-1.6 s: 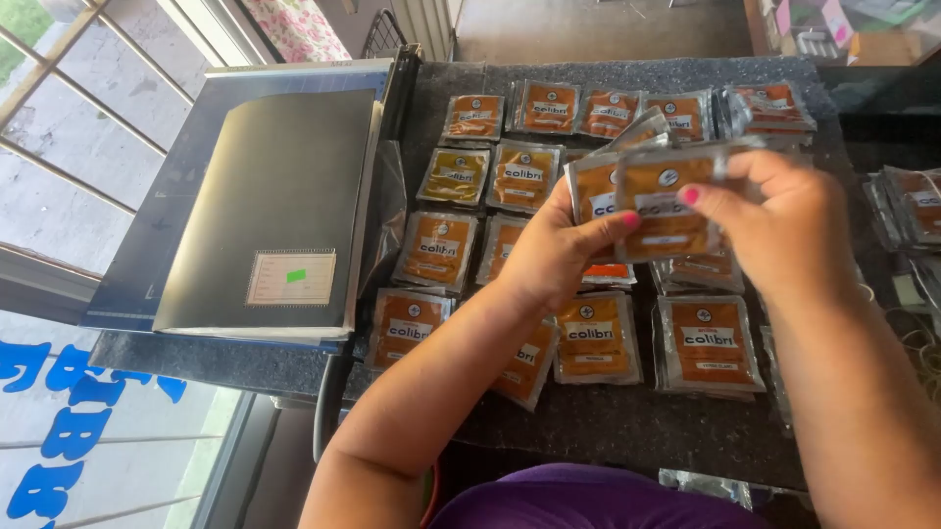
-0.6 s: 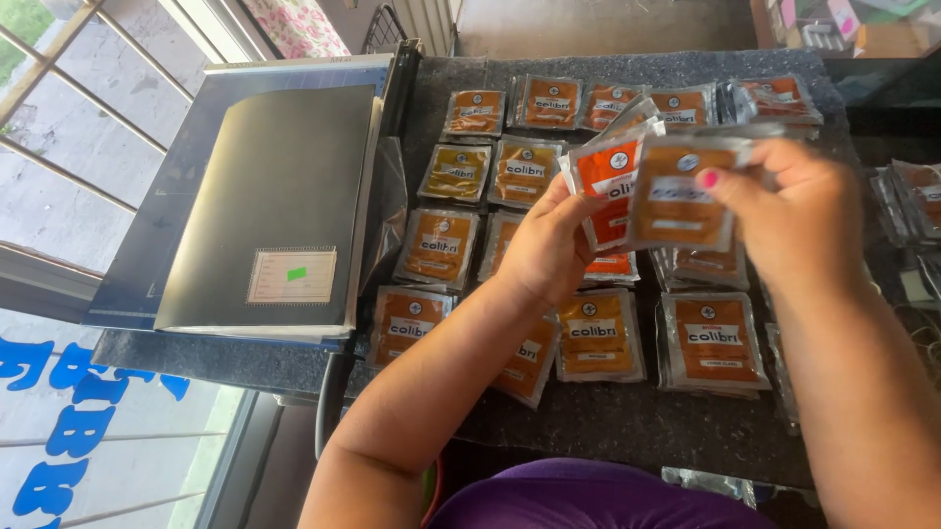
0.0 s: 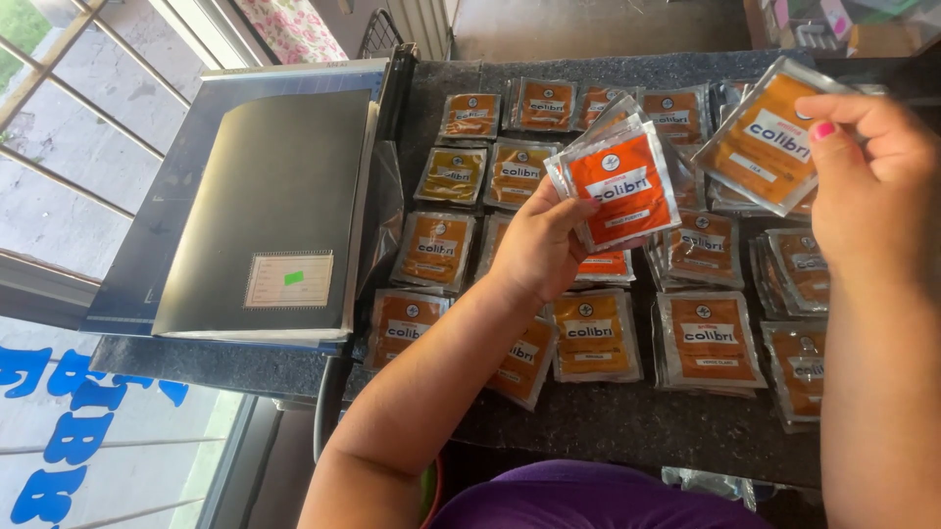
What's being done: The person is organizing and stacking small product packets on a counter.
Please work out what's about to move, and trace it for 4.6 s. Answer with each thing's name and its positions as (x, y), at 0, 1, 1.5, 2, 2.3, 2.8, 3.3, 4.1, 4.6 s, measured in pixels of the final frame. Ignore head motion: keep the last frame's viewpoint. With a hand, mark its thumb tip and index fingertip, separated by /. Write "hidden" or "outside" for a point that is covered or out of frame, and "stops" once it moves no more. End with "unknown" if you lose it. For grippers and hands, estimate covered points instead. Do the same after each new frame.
stack of amber Colibri packets: (776, 137) (698, 162) (693, 185) (696, 202) (748, 180) (859, 151) outside outside outside
stack of mixed red and brown packets: (617, 185) (620, 224) (625, 227) (630, 234) (625, 222) (627, 230) (633, 236) (632, 245) (630, 249)
left hand: (591, 202)/(593, 163) (616, 195)/(642, 226) (616, 200)/(634, 246) (623, 206)/(645, 243) (611, 197)/(639, 221) (612, 199)/(630, 217) (627, 211)/(635, 219) (633, 220)/(637, 224) (629, 222)/(636, 225)
right hand: (824, 125)/(805, 107) (721, 177)/(853, 66) (712, 200)/(782, 97) (669, 220)/(655, 187) (721, 185)/(740, 125) (864, 134)/(858, 94) outside (918, 334)/(922, 290) outside

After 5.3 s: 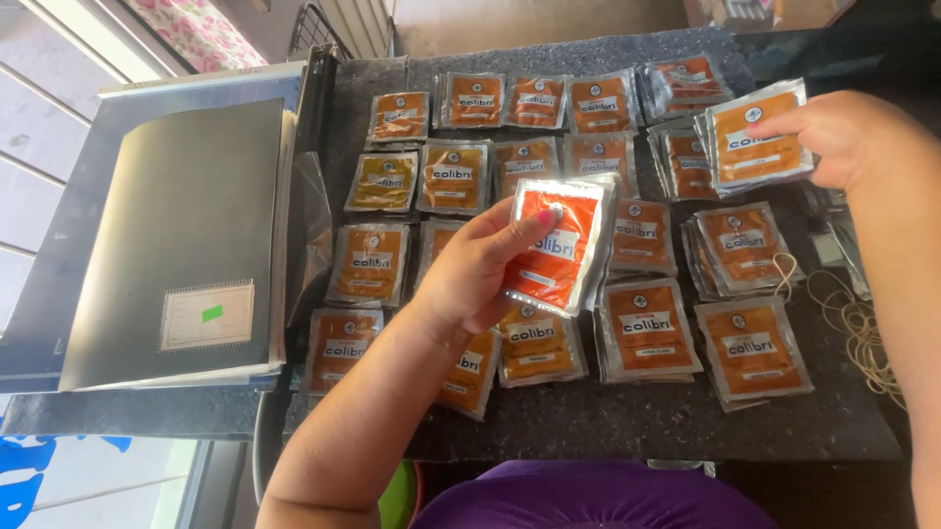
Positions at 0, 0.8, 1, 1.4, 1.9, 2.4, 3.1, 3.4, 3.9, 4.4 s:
stack of amber Colibri packets: (756, 140) (758, 149) (751, 155) (731, 157) (747, 157) stops
stack of mixed red and brown packets: (556, 247) (553, 244) (557, 245) (542, 236) (517, 220) (562, 213) (565, 218) (588, 215) (558, 194) (600, 222)
bunch of bright red-orange packets: hidden hidden hidden hidden hidden hidden (639, 200) (709, 157) (695, 167) (674, 217)
left hand: (549, 218)/(562, 211) (550, 215)/(560, 210) (552, 217)/(562, 213) (536, 206)/(548, 204) (504, 199)/(514, 189) (541, 215)/(537, 186) (548, 215)/(561, 195) (550, 218)/(546, 185) (535, 212)/(540, 172) (571, 236)/(558, 205)
right hand: (747, 133)/(742, 131) (745, 149)/(769, 144) (735, 153)/(745, 148) (733, 156)/(798, 94) (713, 74)/(745, 48) (670, 202)/(650, 188) (653, 199)/(651, 189) (735, 157)/(750, 81) (718, 158)/(719, 143) (680, 188)/(654, 180)

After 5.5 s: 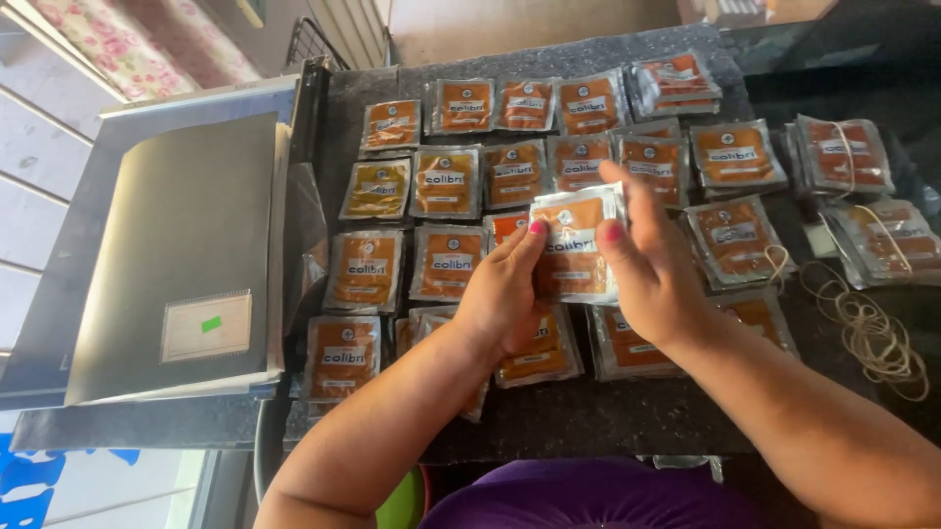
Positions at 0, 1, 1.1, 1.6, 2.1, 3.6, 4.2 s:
stack of mixed red and brown packets: (576, 244) (541, 216) (543, 216) (548, 223) (571, 243) (762, 239) (762, 239)
thick stack of brown-orange packets: (735, 240) (704, 242) (688, 242) (679, 245) stops
stack of orange Colibri packets: (753, 320) (753, 320) (753, 320) (753, 320) (753, 320) (753, 320) (793, 336)
tan rubber band: (776, 263) hidden hidden (715, 272) (862, 240) hidden hidden
left hand: (539, 221)/(559, 212) (504, 205)/(527, 198) (507, 206)/(528, 198) (510, 207)/(532, 203) (535, 247)/(548, 218) (607, 305)/(621, 287) (607, 303)/(621, 291)
right hand: (620, 206)/(619, 153) (712, 234)/(740, 212) (705, 237)/(726, 216) (709, 276)/(723, 249) (848, 269)/(887, 222) (774, 292)/(808, 268) (785, 336)/(815, 320)

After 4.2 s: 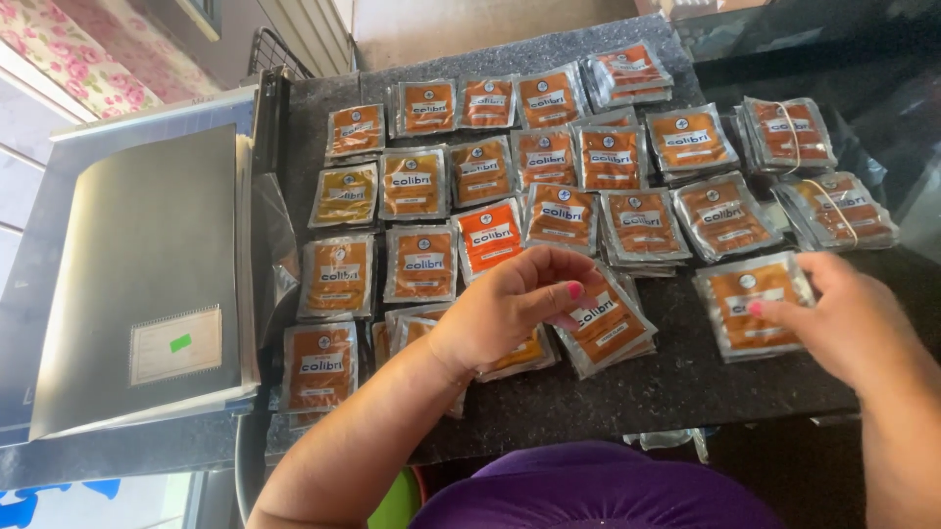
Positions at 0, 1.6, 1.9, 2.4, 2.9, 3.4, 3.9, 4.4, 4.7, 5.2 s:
stack of orange Colibri packets: (756, 306) (736, 310) stops
bundle of yellow, orange and red packets: (835, 210) (862, 167) (606, 254) (577, 226) (587, 233) (567, 245) (608, 307) (565, 218) (564, 216) (541, 210)
tan rubber band: hidden (684, 315) (686, 311) (688, 307) (805, 250) hidden hidden hidden hidden hidden
tan rubber band: (835, 210) (892, 152) (607, 265) (578, 238) (585, 242) (599, 241) (827, 113) hidden hidden hidden
left hand: (577, 288)/(591, 275) (583, 289)/(598, 271) (582, 285)/(592, 265) (553, 251)/(568, 234) (558, 251)/(573, 239) (566, 263)/(576, 249) (590, 305)/(589, 308) (537, 226)/(558, 199) (538, 227)/(549, 198) (542, 248)/(540, 187)
right hand: (752, 308)/(779, 291) (819, 198)/(890, 168) (589, 308)/(657, 214) (689, 337)/(695, 341) (802, 242)/(836, 207) (627, 219)/(631, 237) (802, 164)/(815, 156) (845, 188)/(842, 197) (590, 206)/(613, 199) (710, 91)/(729, 82)

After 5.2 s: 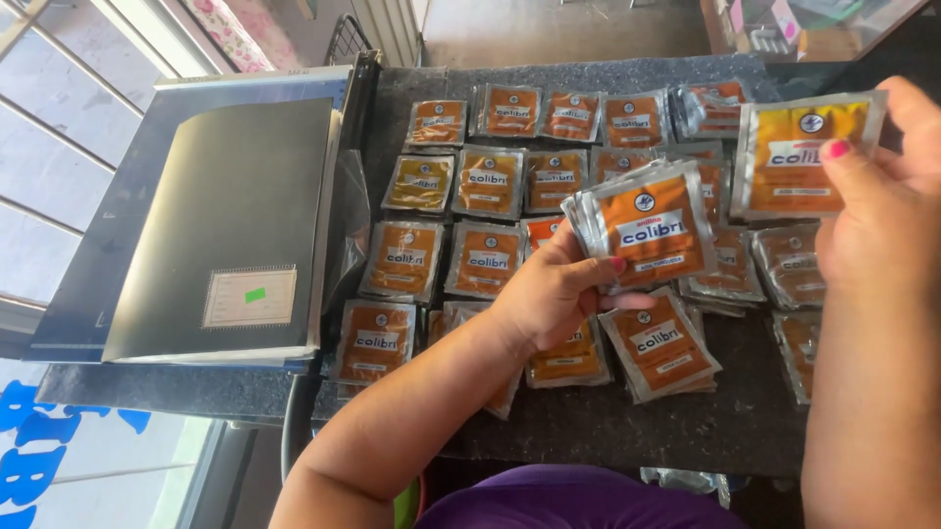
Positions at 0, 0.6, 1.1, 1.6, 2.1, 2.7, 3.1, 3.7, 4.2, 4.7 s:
bundle of yellow, orange and red packets: (647, 228) (609, 214) (627, 222) (581, 191) (602, 210) (600, 211) (603, 210) (615, 225) (643, 241) (612, 224)
small bunch of orange packets: (806, 154) (717, 190) (723, 197) (745, 183) (815, 357) (750, 341) (690, 336) (741, 353) (721, 357) (728, 362)
left hand: (621, 267)/(627, 207) (600, 239)/(599, 205) (616, 256)/(607, 210) (571, 223)/(559, 177) (588, 242)/(583, 200) (584, 243)/(579, 198) (587, 241)/(581, 197) (598, 254)/(600, 215) (625, 276)/(622, 229) (609, 244)/(620, 212)
right hand: (826, 138)/(848, 132) (739, 181)/(746, 151) (742, 183)/(784, 108) (773, 170)/(805, 104) (839, 347)/(868, 283) (773, 326)/(760, 299) (715, 321)/(705, 294) (764, 342)/(785, 301) (725, 355)/(777, 300) (723, 226)/(723, 222)

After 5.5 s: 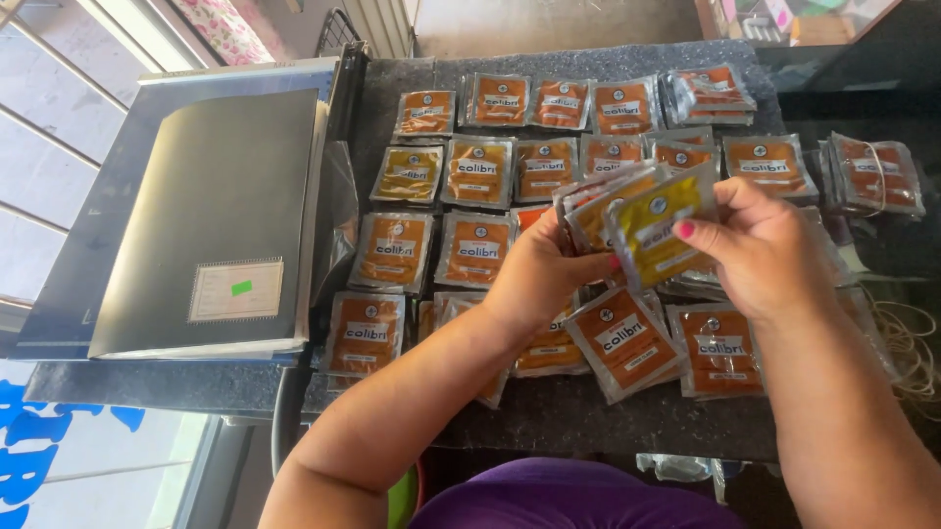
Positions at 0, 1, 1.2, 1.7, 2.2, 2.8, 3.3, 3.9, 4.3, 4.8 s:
bundle of yellow, orange and red packets: (595, 213) (604, 204) (599, 215) (612, 210) (616, 215) (596, 193) (603, 211) (513, 190) (523, 217) (583, 275)
bunch of yellow Colibri packets: (666, 225) (743, 189) (687, 213) (814, 162) (701, 214) (755, 178) (827, 155) (825, 171) (820, 185) (883, 162)
left hand: (622, 262)/(620, 211) (604, 235)/(613, 204) (609, 238)/(620, 211) (587, 233)/(606, 205) (609, 235)/(629, 228) (569, 215)/(591, 190) (589, 225)/(597, 210) (494, 204)/(502, 186) (497, 217)/(514, 208) (559, 263)/(574, 273)
right hand: (682, 232)/(690, 209) (753, 203)/(735, 162) (704, 213)/(702, 192) (826, 167)/(814, 120) (719, 212)/(717, 179) (784, 171)/(780, 150) (856, 151)/(847, 122) (852, 164)/(852, 154) (864, 178)/(844, 163) outside/(886, 140)

